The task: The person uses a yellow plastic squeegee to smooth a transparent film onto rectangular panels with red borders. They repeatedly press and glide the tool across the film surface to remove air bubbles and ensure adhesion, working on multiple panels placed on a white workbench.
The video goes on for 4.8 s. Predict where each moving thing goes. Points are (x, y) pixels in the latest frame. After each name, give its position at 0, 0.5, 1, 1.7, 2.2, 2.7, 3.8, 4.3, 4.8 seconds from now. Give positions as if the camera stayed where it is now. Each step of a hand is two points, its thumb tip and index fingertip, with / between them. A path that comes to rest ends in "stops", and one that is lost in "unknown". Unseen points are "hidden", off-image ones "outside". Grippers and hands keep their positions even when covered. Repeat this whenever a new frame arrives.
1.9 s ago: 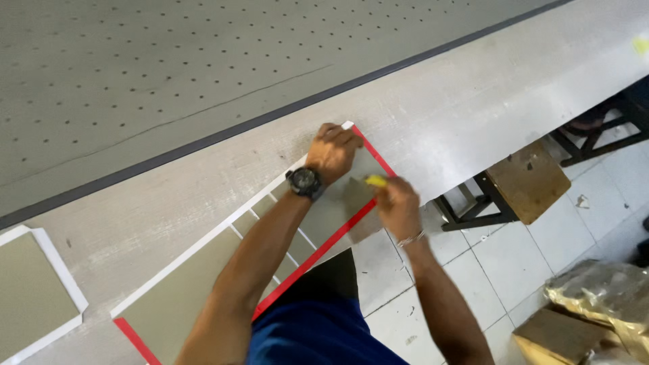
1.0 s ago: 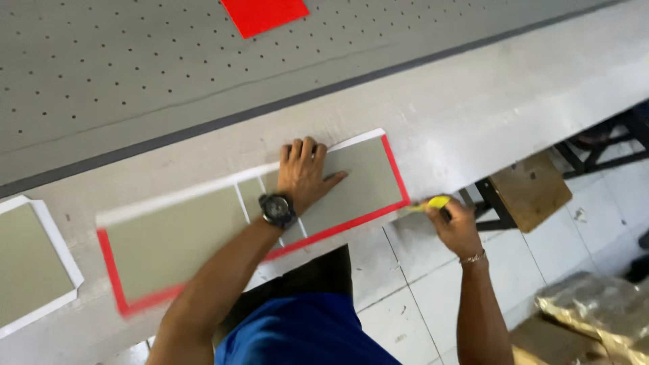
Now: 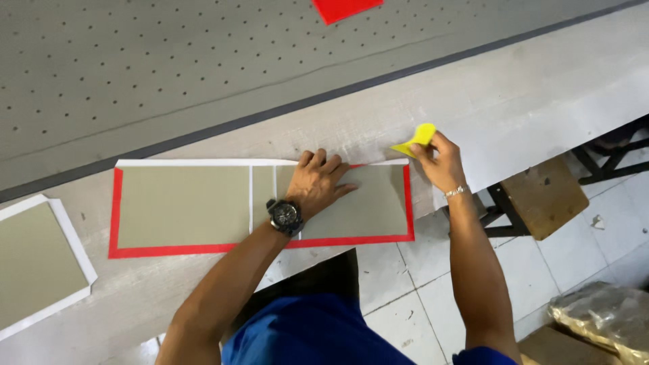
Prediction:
yellow plastic squeegee: (417, 140) (391, 194) (365, 202) (364, 180) (368, 140) (347, 186) (359, 170) (374, 169) (311, 183)
grey board panel with red cover: (264, 205) (262, 207) (260, 205) (262, 207) (301, 203) (300, 210) (298, 213) (314, 209) (340, 198)
left hand: (357, 189)/(347, 169) (352, 190)/(346, 169) (337, 206)/(337, 178) (319, 195)/(315, 165) (318, 193)/(304, 162) (319, 192)/(307, 172) (294, 195)/(297, 182) (273, 202)/(256, 171) (306, 195)/(291, 172)
right hand: (411, 145)/(418, 143) (398, 203)/(390, 194) (372, 206)/(359, 202) (365, 186)/(367, 186) (365, 145)/(362, 138) (361, 189)/(346, 188) (359, 178)/(354, 171) (370, 169)/(370, 162) (316, 181)/(303, 177)

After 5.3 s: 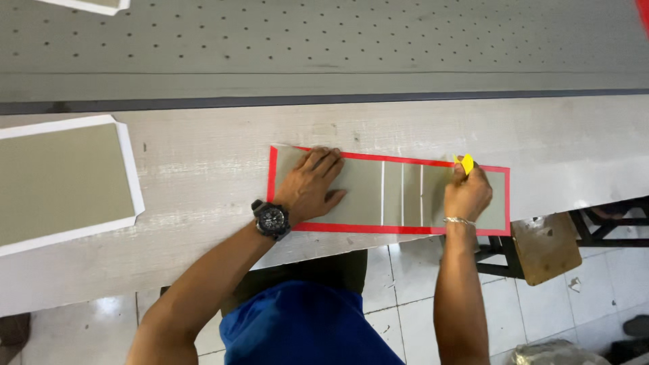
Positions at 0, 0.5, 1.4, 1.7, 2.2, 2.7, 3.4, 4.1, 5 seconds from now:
yellow plastic squeegee: (464, 163) (360, 162) (315, 137) (315, 138) (530, 207) (490, 212) (399, 96) (354, 70) (428, 164)
grey board panel with red cover: (392, 194) (392, 197) (379, 214) (408, 204) (400, 199) (364, 206) (368, 23) (326, 5) (580, 41)
grey board panel with red cover: (63, 182) (63, 182) (63, 182) (63, 182) (63, 182) (63, 182) (10, 214) (259, 213) (262, 217)
left hand: (344, 192)/(343, 162) (334, 186)/(334, 161) (298, 189)/(286, 163) (299, 189)/(283, 149) (294, 182)/(279, 155) (233, 170)/(222, 143) (126, 200)/(68, 189) (325, 214)/(305, 183) (380, 160)/(415, 137)
right hand: (460, 167)/(460, 161) (359, 167)/(358, 159) (309, 138)/(311, 132) (314, 141)/(320, 140) (532, 202)/(532, 200) (487, 214)/(486, 211) (386, 64)/(410, 67) (350, 76)/(355, 66) (414, 167)/(416, 164)

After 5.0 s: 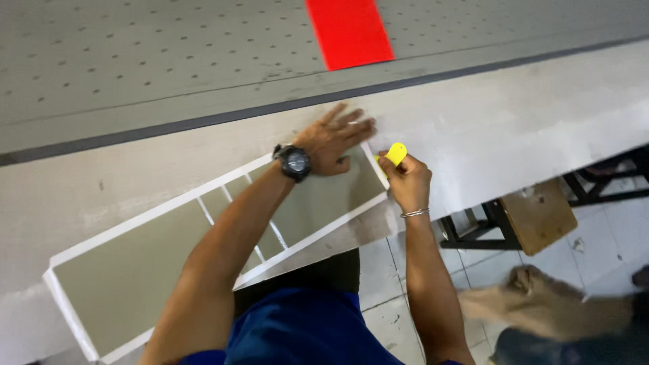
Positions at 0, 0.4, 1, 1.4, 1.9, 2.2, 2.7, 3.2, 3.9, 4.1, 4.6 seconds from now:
yellow plastic squeegee: (393, 155) (342, 183) (377, 152) (422, 213) (394, 146) (398, 142) (387, 147) (370, 162) (322, 173) (337, 172) (398, 162)
grey board panel with red cover: (231, 235) (228, 231) (230, 231) (224, 229) (222, 222) (219, 219) (222, 217) (219, 220) (210, 223) (214, 224) (255, 222)
left hand: (345, 158)/(375, 130) (353, 146)/(361, 149) (344, 130)/(348, 130) (367, 161)/(369, 160) (341, 196)/(322, 153) (339, 195)/(324, 157) (341, 192)/(323, 158) (342, 193)/(326, 174) (319, 214)/(316, 183) (317, 211)/(314, 184) (287, 196)/(273, 156)
right hand: (380, 160)/(382, 157) (346, 194)/(339, 180) (369, 153)/(369, 153) (411, 217)/(412, 215) (387, 152)/(390, 147) (391, 151)/(392, 145) (381, 156)/(385, 151) (363, 166)/(363, 162) (324, 181)/(325, 175) (333, 173)/(342, 176) (399, 162)/(398, 161)

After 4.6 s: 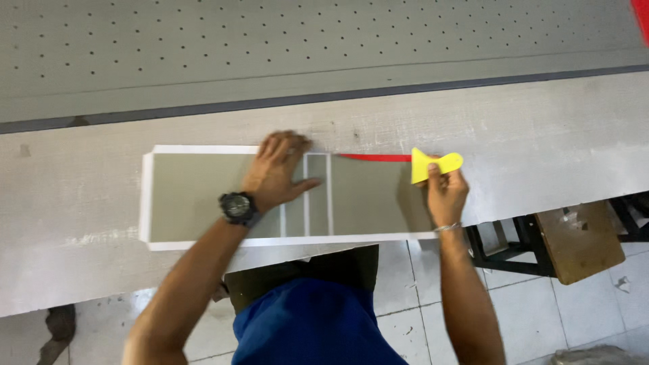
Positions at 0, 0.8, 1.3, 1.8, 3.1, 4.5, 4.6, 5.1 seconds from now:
yellow plastic squeegee: (434, 164) (396, 184) (404, 175) (343, 163) (449, 139) (305, 156) (299, 136) (442, 131)
grey board panel with red cover: (294, 196) (330, 195) (328, 194) (326, 195) (367, 186) (368, 186) (369, 188) (382, 191)
left hand: (320, 184)/(311, 144) (350, 185)/(349, 158) (340, 193)/(340, 161) (339, 188)/(337, 163) (327, 193)/(321, 157) (276, 192)/(269, 156) (277, 193)/(266, 158) (281, 174)/(267, 161)
right hand: (434, 165)/(434, 163) (403, 189)/(392, 181) (402, 177)/(397, 174) (347, 174)/(346, 165) (447, 147)/(453, 140) (309, 163)/(313, 160) (293, 140)/(299, 140) (437, 138)/(446, 135)

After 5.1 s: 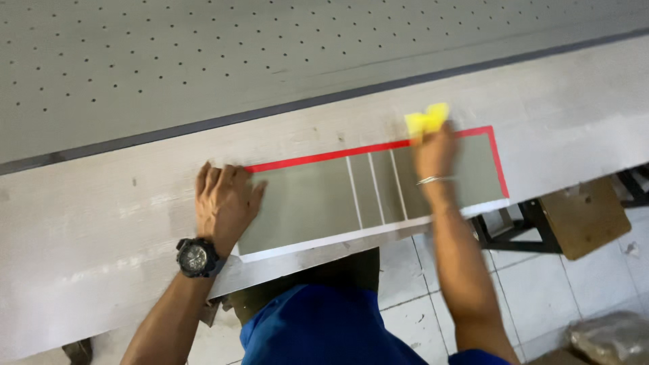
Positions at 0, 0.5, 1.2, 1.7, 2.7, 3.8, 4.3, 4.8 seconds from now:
yellow plastic squeegee: (427, 120) (515, 172) (512, 215) (296, 247) (424, 158) (377, 162) (394, 134) (464, 175)
grey board panel with red cover: (369, 191) (364, 193) (246, 160) (260, 220) (255, 221) (255, 217) (257, 216) (247, 202)
left hand: (264, 185)/(249, 174) (388, 190)/(374, 138) (229, 204)/(239, 202) (261, 228)/(265, 205) (374, 149)/(391, 118) (353, 116)/(353, 121) (354, 110)/(358, 110) (391, 154)/(391, 155)
right hand: (422, 128)/(431, 123) (509, 171)/(513, 178) (509, 211)/(515, 211) (305, 247)/(295, 241) (416, 160)/(418, 155) (371, 168)/(381, 173) (383, 139)/(388, 134) (456, 177)/(461, 170)

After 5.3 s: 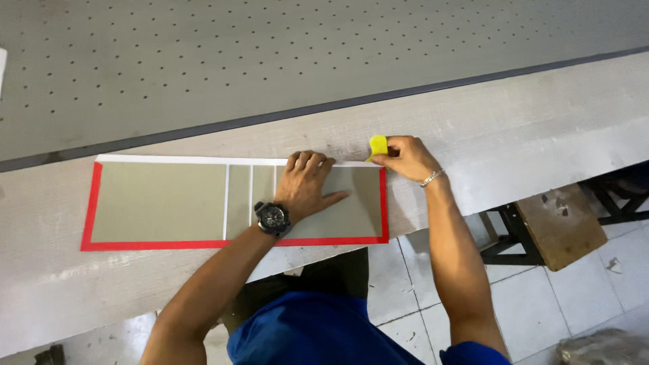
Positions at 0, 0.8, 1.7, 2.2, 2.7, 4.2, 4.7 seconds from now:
yellow plastic squeegee: (377, 147) (393, 171) (375, 178) (398, 150) (390, 184) (368, 182) (455, 154)
grey board panel with red cover: (238, 203) (237, 203) (284, 206) (304, 202) (312, 203) (371, 200) (365, 201)
left hand: (347, 195)/(334, 161) (330, 205)/(329, 175) (361, 188)/(363, 173) (343, 194)/(331, 161) (341, 201)/(332, 168) (352, 192)/(339, 167) (332, 212)/(329, 177)
right hand: (375, 161)/(380, 156) (386, 175)/(387, 174) (371, 180)/(374, 174) (389, 153)/(390, 147) (393, 188)/(387, 183) (379, 185)/(365, 181) (453, 160)/(457, 161)

